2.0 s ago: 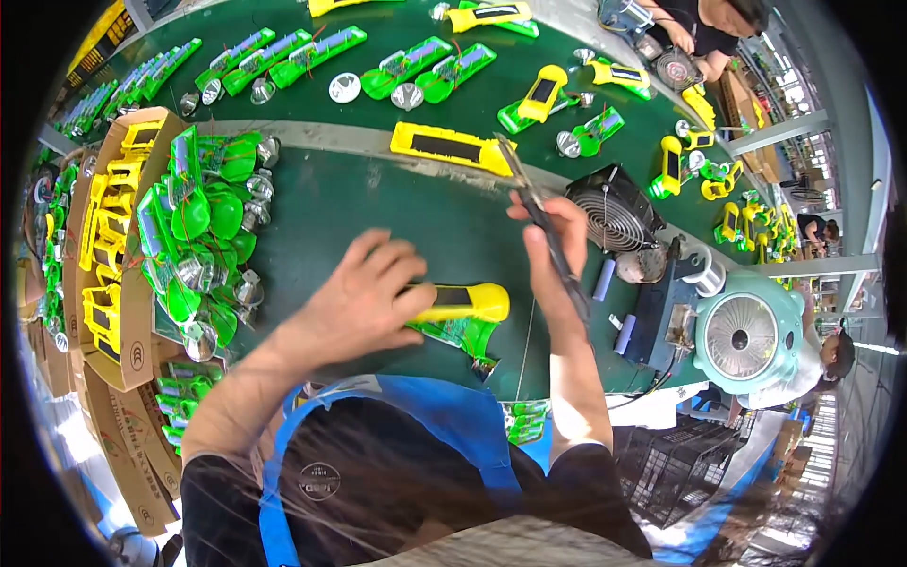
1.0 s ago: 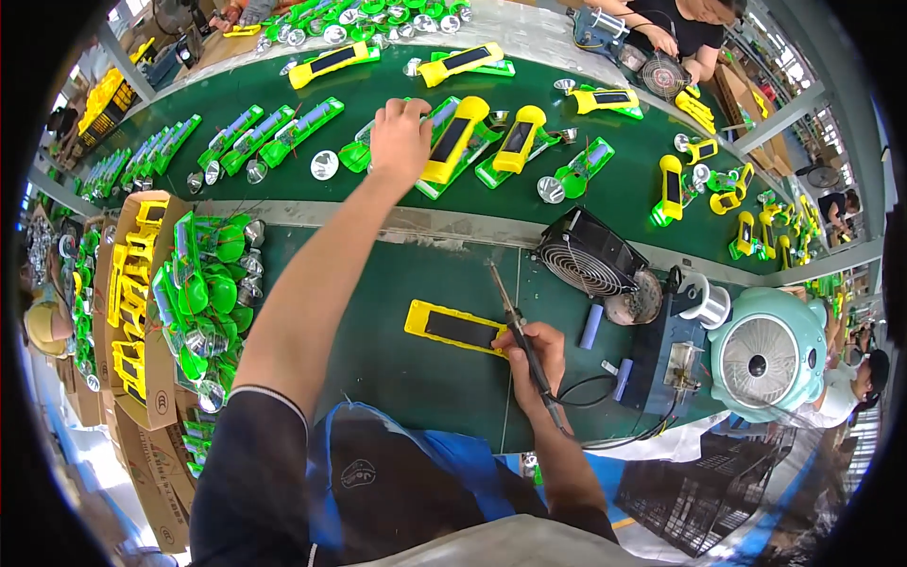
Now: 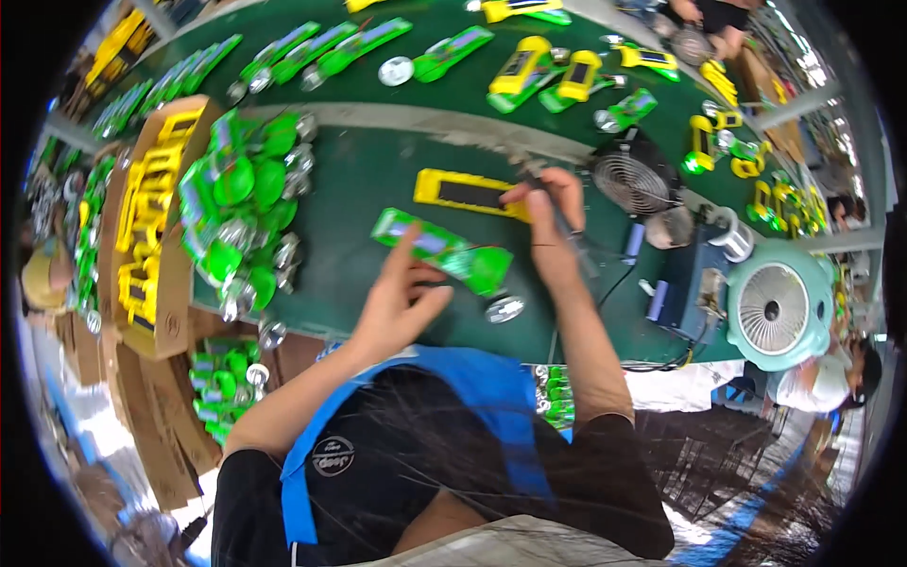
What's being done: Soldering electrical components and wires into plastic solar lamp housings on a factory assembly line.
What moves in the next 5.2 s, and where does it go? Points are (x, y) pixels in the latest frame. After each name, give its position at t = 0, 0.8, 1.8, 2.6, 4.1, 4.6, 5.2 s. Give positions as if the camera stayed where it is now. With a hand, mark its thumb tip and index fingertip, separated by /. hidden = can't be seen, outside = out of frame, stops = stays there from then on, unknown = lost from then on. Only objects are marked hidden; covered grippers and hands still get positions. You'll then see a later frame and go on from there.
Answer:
soldering iron: (556, 215) (578, 284) (564, 297) (585, 270) (554, 244) (546, 252) (560, 251)
yellow cover with solar panel: (475, 194) (475, 194) (475, 194) (475, 194) (478, 234) stops
green lamp housing with battery and reflector: (444, 251) (484, 257) (485, 253) (491, 254) (456, 286) stops
left hand: (440, 293)/(415, 226) (465, 268)/(478, 257) (466, 267)/(473, 259) (470, 269)/(477, 256) (446, 229)/(444, 228) stops
right hand: (534, 193)/(540, 176) (590, 286)/(583, 281) (561, 297)/(568, 291) (585, 277)/(597, 261) (546, 240)/(544, 238) (535, 248)/(537, 243) (565, 248)/(564, 242)

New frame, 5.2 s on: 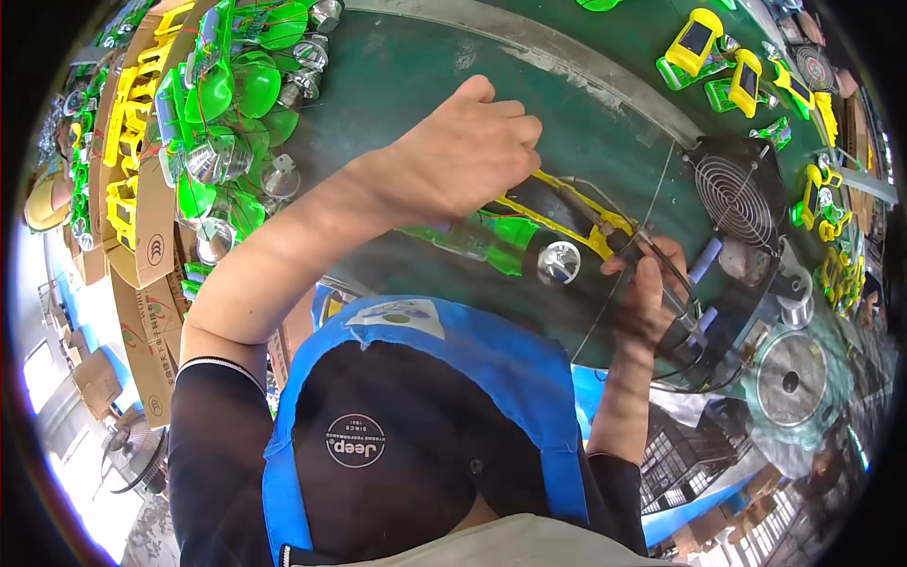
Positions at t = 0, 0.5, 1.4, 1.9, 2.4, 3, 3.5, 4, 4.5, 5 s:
soldering iron: (638, 255) (641, 261) (630, 200) (608, 222) (612, 219) (618, 226) (626, 221) stops
yellow cover with solar panel: (553, 206) (555, 204) (539, 196) (540, 229) (540, 228) (536, 228) (549, 240) (551, 247) (545, 234) (551, 235)
left hand: (507, 177)/(499, 176) (507, 173)/(498, 175) (520, 268)/(540, 259) (519, 234)/(512, 211) (526, 224)/(509, 208) (518, 211)/(504, 203) (532, 231)/(534, 213) (537, 231)/(542, 214) (545, 209)/(542, 202) (541, 222)/(539, 213)
right hand: (647, 259)/(644, 242) (657, 274)/(655, 255) (652, 222)/(646, 204) (629, 246)/(621, 219) (634, 245)/(627, 219) (640, 256)/(634, 223) (650, 252)/(641, 223) (651, 249)/(640, 226) stops

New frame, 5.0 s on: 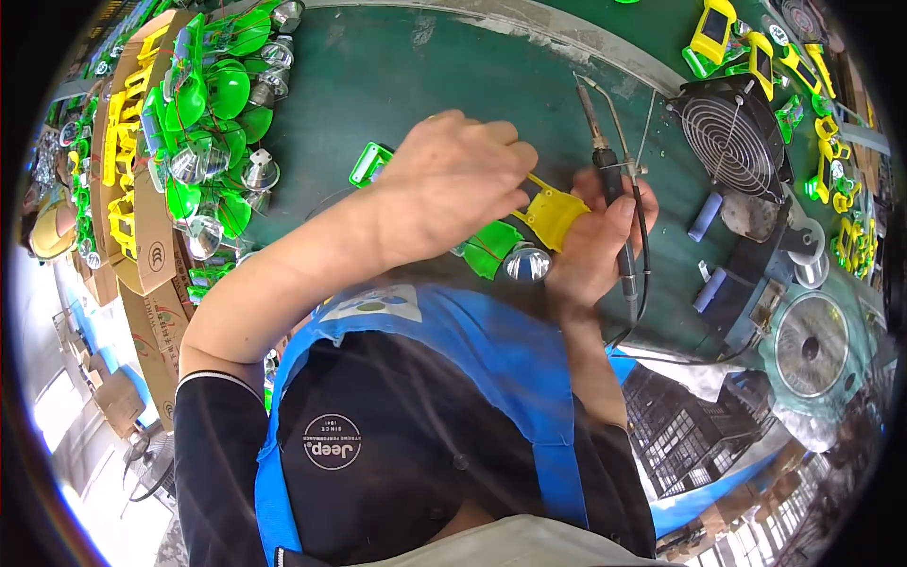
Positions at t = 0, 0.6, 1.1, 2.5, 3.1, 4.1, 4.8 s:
soldering iron: (609, 173) (605, 175) (606, 176) (570, 222) (555, 213) hidden hidden
yellow cover with solar panel: (529, 198) (532, 201) (531, 199) (491, 179) (485, 173) hidden (62, 181)
left hand: (514, 185)/(510, 175) (519, 199)/(511, 183) (510, 199)/(504, 185) (442, 152)/(447, 144) (443, 147)/(442, 141) unknown
right hand: (631, 198)/(625, 176) (626, 199)/(621, 175) (625, 200)/(621, 176) (570, 220)/(581, 208) (558, 219)/(569, 206) (675, 218)/(663, 200) (680, 217)/(675, 198)

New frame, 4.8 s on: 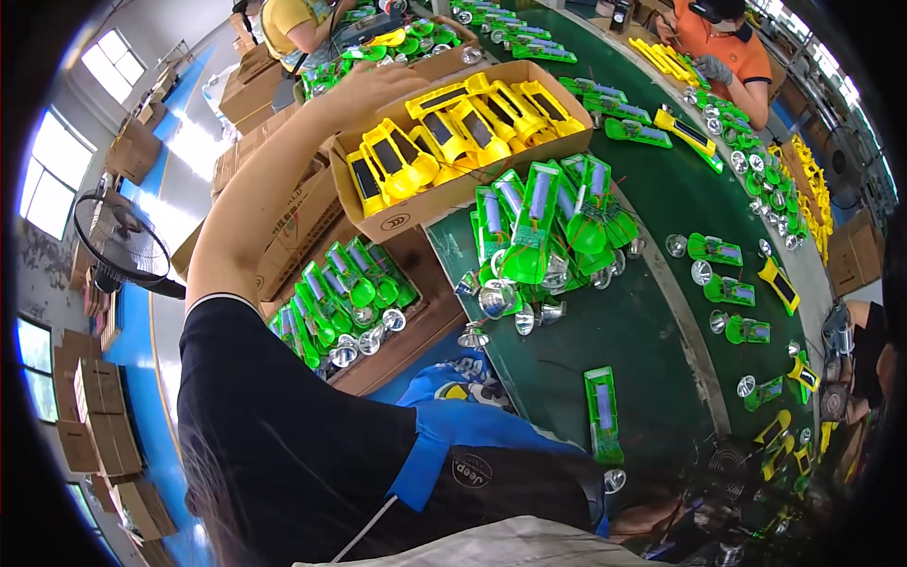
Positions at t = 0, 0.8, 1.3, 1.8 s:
yellow cover with solar panel: (510, 113) (510, 113) (499, 123) (600, 70)
left hand: (380, 104)/(425, 80) (475, 136)/(521, 113) (471, 140)/(516, 120) (572, 74)/(595, 38)

